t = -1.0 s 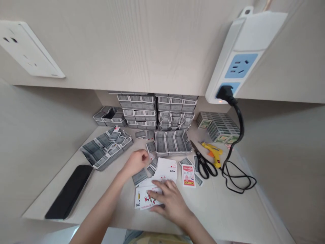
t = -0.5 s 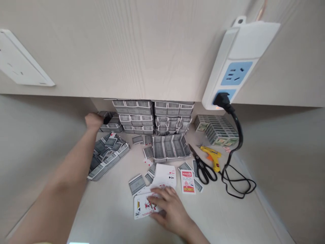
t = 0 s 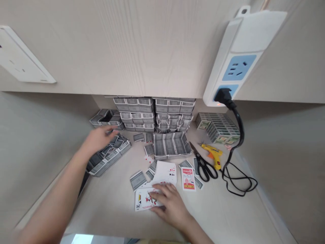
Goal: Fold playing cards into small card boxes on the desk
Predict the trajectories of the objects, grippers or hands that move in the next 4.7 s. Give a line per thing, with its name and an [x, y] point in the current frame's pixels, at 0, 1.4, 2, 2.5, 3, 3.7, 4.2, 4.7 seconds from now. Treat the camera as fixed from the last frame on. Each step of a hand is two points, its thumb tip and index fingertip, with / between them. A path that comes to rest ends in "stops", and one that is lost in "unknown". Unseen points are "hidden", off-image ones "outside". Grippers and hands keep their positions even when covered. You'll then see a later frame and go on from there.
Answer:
stack of playing cards with joker on top: [150, 197] [172, 187] [161, 182] [165, 181] [176, 178] [178, 188] stops
card box filled with folded cards: [108, 155] [117, 160] [117, 160] [117, 160] [117, 160] [139, 165] [144, 165] [144, 165]
empty gray card box: [172, 145] [172, 145] [172, 145] [172, 145] [172, 145] [180, 151] [185, 153] [185, 152]
folded gray card: [138, 180] [149, 180] [148, 184] [147, 189] [157, 195] stops
left hand: [117, 133]/[116, 129] [166, 198]/[173, 182] [154, 192]/[155, 172] [153, 191]/[153, 173] [154, 184]/[155, 171] [146, 183]/[144, 184] [130, 148]/[134, 144] [157, 146]/[157, 134]
right hand: [152, 211]/[150, 196] [174, 200]/[169, 175] [165, 191]/[166, 168] [168, 192]/[170, 174] [178, 182]/[184, 168] [184, 164]/[177, 164] [184, 162]/[182, 161] [191, 169]/[187, 167]

